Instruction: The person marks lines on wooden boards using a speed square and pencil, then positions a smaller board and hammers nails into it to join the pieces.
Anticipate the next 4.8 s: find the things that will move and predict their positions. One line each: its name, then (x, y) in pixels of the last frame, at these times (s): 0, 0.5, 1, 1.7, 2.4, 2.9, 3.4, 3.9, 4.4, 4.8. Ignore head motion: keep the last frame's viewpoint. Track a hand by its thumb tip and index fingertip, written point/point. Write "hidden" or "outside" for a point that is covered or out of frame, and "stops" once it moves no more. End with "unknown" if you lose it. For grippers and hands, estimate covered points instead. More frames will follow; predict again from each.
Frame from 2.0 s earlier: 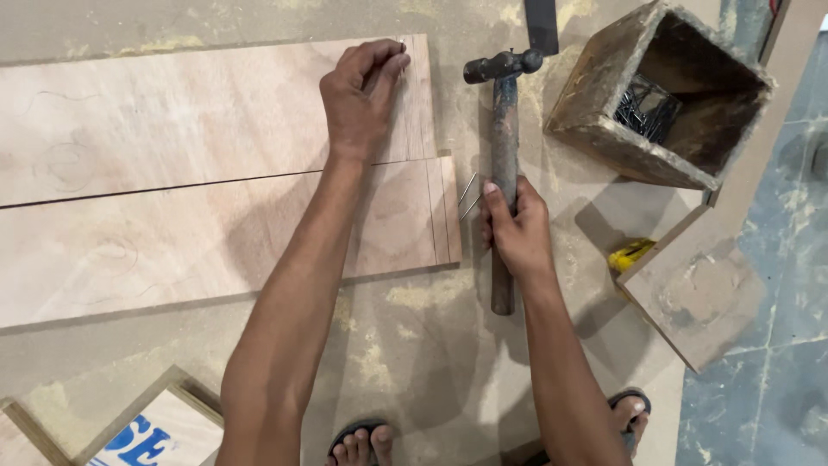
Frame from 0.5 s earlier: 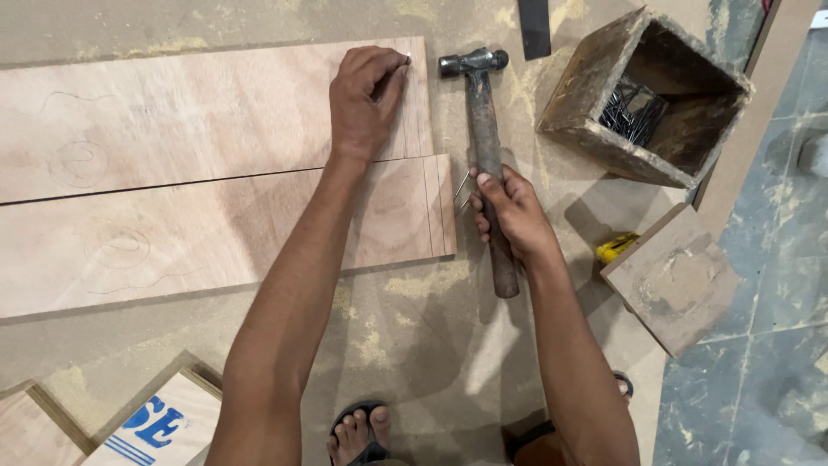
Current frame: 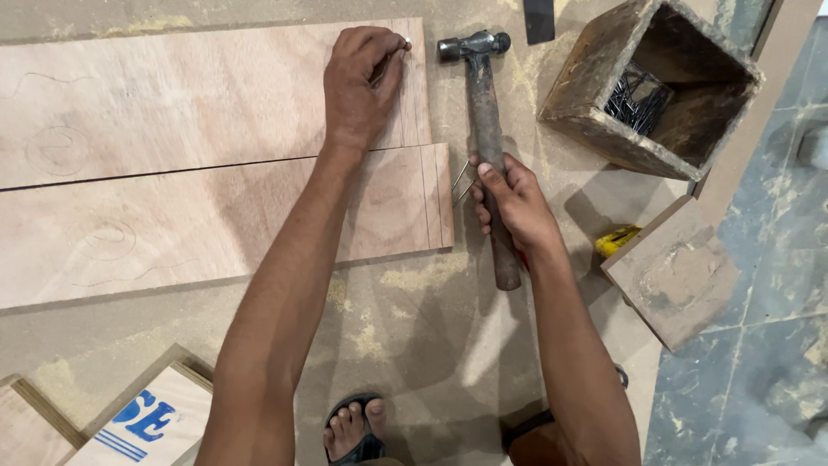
ball-peen hammer: (489, 142) (489, 137) (503, 131) (502, 89) stops
steel nail: (406, 45) (393, 116) (396, 107) (397, 24) hidden hidden (404, 37) stops
left hand: (402, 55)/(403, 45) (400, 53)/(405, 46) (377, 97)/(389, 87) (399, 30)/(396, 34) (396, 32)/(390, 55) (403, 44)/(398, 47) (407, 48)/(396, 47) stops
right hand: (480, 165)/(470, 164) (484, 157)/(502, 145) (490, 163)/(503, 145) (488, 105)/(490, 95) (491, 105)/(493, 94) (489, 109)/(488, 96) stops

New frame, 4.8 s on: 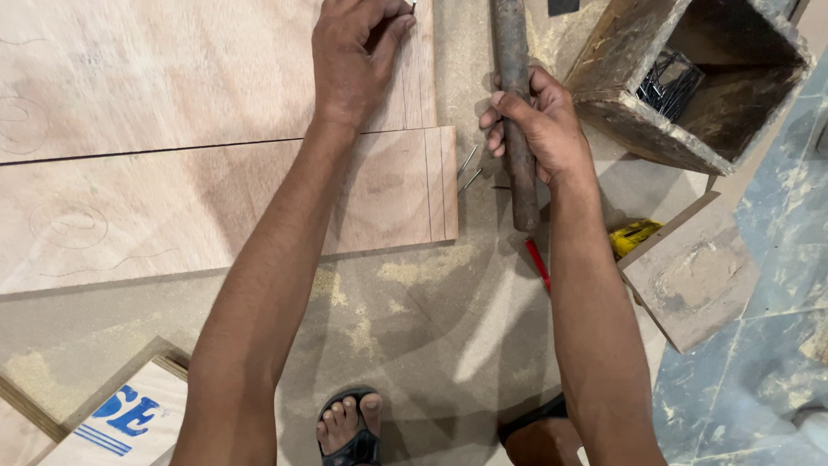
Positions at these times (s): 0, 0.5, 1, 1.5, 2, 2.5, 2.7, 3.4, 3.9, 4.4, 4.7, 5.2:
ball-peen hammer: (514, 82) (512, 79) (515, 82) (517, 84) (512, 86) (519, 57) (514, 65) (511, 64) (538, 60) (540, 79) (511, 59) (568, 65)
steel nail: (413, 8) (411, 6) (409, 8) (412, 1) outside outside outside outside outside outside outside outside
left hand: (413, 21)/(407, 16) (410, 18)/(400, 16) (409, 13)/(403, 8) (408, 16)/(401, 12) (407, 19)/(399, 17) outside outside outside outside stops
right hand: (498, 93)/(494, 81) (501, 101)/(495, 80) (503, 99)/(495, 77) (504, 99)/(496, 76) (501, 102)/(490, 88) (509, 118)/(527, 104) (514, 126)/(539, 101) (509, 130)/(538, 106) (514, 143)/(545, 117) (506, 148)/(533, 128) (505, 144)/(538, 118) (521, 146)/(555, 120)

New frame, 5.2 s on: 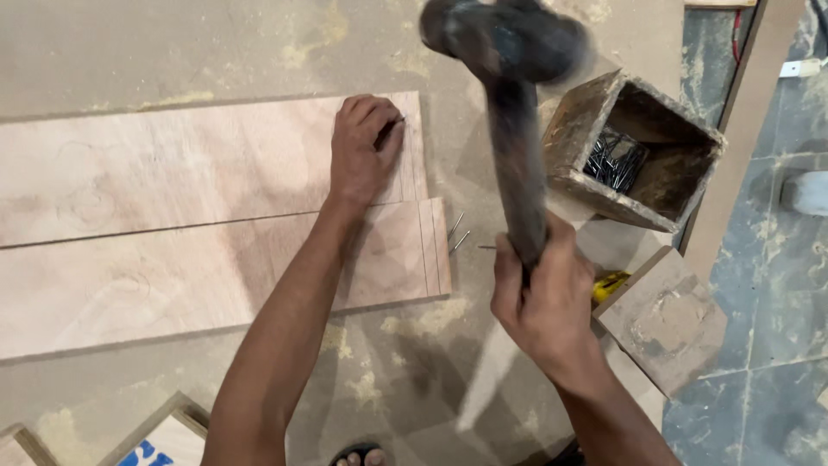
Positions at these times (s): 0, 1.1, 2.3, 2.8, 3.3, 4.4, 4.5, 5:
ball-peen hammer: (520, 175) (461, 175) (484, 172) (498, 187) (501, 185) (512, 191) stops
steel nail: (402, 119) (397, 127) (397, 144) (397, 144) (397, 144) (397, 144) (397, 144) hidden
steel nail: (457, 224) (457, 224) (457, 224) hidden hidden (401, 189) (403, 192) (400, 203)
left hand: (399, 129)/(395, 120) (395, 127)/(390, 121) (395, 125)/(367, 70) (438, 217)/(453, 206) (455, 234)/(449, 236) (397, 182)/(397, 184) (400, 186)/(402, 186) (402, 190)/(400, 188)
right hand: (498, 236)/(520, 213) (473, 215)/(490, 204) (481, 215)/(498, 205) (487, 205)/(489, 211) (487, 200)/(493, 209) (497, 202)/(502, 213) stops

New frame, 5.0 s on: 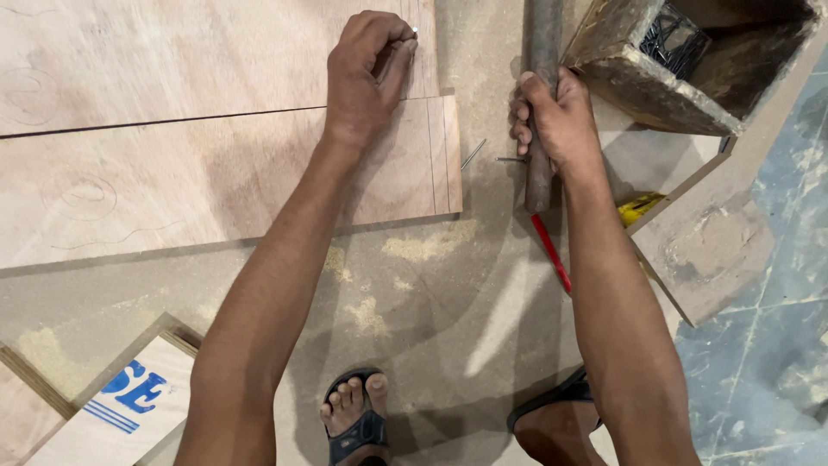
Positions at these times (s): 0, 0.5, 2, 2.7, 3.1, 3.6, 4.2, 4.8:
ball-peen hammer: (541, 62) (538, 68) (536, 70) (535, 73) (534, 71) (536, 72) (503, 118) (521, 112)
right hand: (523, 74)/(527, 89) (521, 75)/(526, 90) (519, 77)/(523, 93) (518, 80)/(522, 92) (517, 77)/(522, 91) (518, 75)/(522, 91) (511, 178)/(539, 144) (514, 191)/(542, 165)

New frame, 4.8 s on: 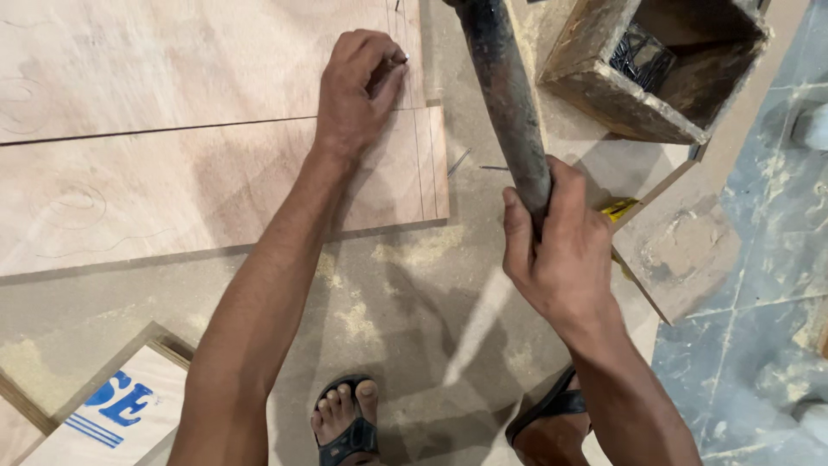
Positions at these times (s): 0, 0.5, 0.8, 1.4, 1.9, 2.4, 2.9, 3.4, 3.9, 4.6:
ball-peen hammer: (515, 123) (517, 139) (490, 128) (487, 143) (463, 148) (512, 144) (526, 153) (531, 149) (515, 132) (515, 132)
long plywood board with blue logo: (207, 54) (207, 54) (207, 54) (207, 54) (207, 54) (207, 54) (207, 54) (193, 36) (159, 13) (88, 3)
steel nail: (405, 60) (403, 62) (398, 64) (399, 65) (400, 63) (401, 58) (395, 48) (395, 48) (395, 48) (389, 36)
left hand: (404, 69)/(401, 60) (401, 75)/(398, 61) (401, 73)/(397, 63) (396, 72)/(393, 66) (396, 68)/(394, 62) (397, 65)/(396, 54) (394, 57)/(396, 48) (350, 82)/outside (349, 41)/outside outside
right hand: (511, 196)/(536, 171) (494, 200)/(521, 173) (490, 196)/(516, 172) (481, 196)/(509, 174) (465, 183)/(484, 170) (495, 186)/(516, 179) (506, 196)/(522, 193) (527, 190)/(559, 163) (385, 44)/(404, 31) (381, 38)/(395, 43)

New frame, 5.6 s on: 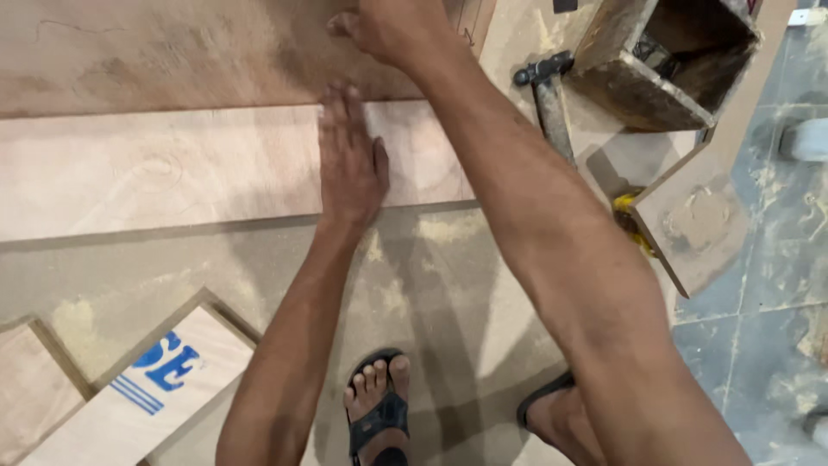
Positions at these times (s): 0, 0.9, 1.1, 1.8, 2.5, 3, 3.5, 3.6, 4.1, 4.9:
ball-peen hammer: (556, 136) (560, 158) (554, 156) (601, 172) (597, 194) (583, 203) (623, 145) (619, 164) (589, 220) (584, 202)
long plywood board with blue logo: (233, 45) (238, 196) (239, 192) (198, 195) (188, 233) (185, 243) (190, 246) (193, 248) (180, 256) (185, 253)
left hand: (374, 131)/(344, 88) (243, 242)/(279, 190) (267, 232)/(304, 187) (337, 226)/(343, 208) (344, 251)/(338, 241) (350, 262)/(342, 238) (346, 267)/(343, 236) (347, 270)/(343, 240) (345, 274)/(340, 248) (344, 278)/(338, 251)
right hand: (344, 34)/(357, 17) (544, 175)/(577, 147) (553, 169)/(575, 145) (592, 192)/(567, 129) (582, 211)/(536, 156) (573, 203)/(528, 144) (602, 159)/(577, 100) (590, 181)/(559, 122) (570, 230)/(536, 169) (571, 223)/(540, 161)

